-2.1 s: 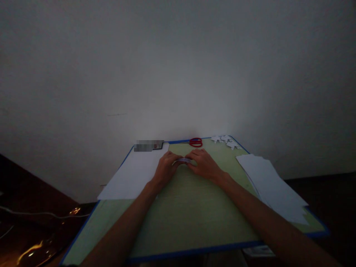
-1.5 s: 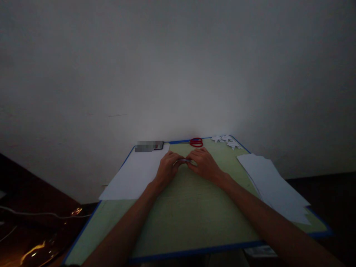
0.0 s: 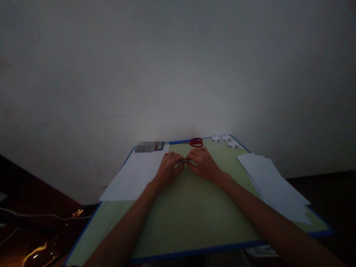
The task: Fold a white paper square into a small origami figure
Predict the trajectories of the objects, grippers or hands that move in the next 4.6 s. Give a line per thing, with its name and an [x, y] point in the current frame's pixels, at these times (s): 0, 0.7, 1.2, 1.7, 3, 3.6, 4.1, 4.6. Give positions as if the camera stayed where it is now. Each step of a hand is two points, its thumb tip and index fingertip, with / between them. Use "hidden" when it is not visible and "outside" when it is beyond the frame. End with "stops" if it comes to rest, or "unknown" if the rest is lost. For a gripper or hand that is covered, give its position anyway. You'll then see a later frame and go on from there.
left hand: [184, 163]/[185, 164] [183, 161]/[184, 158] [181, 161]/[181, 160] [178, 159]/[180, 159] [178, 160]/[179, 160] [183, 161]/[185, 158] stops

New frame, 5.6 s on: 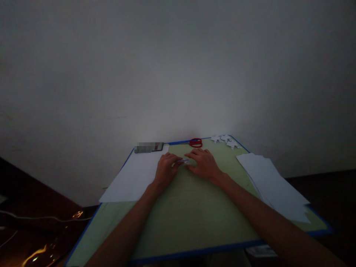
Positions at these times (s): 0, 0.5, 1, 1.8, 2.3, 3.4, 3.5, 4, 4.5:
white paper origami frog: [184, 161] [184, 161] [182, 163] [184, 164] [183, 165] [176, 162] [176, 162] [183, 164] [183, 164]
left hand: [182, 162]/[183, 161] [182, 163]/[184, 159] [181, 165]/[184, 162] [172, 165]/[181, 163] [169, 160]/[176, 158] [165, 158]/[170, 154] [167, 159]/[171, 154] [172, 159]/[176, 153] [167, 156]/[170, 152]
right hand: [186, 165]/[185, 156] [188, 162]/[186, 161] stops

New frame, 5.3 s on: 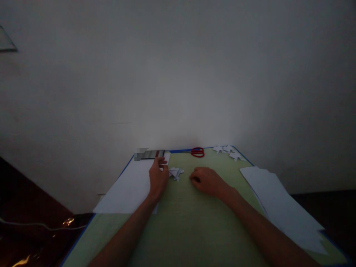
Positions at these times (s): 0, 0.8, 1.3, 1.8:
right hand: [194, 180]/[191, 182] [192, 181]/[186, 179] [192, 179]/[183, 171] [191, 180]/[186, 178]

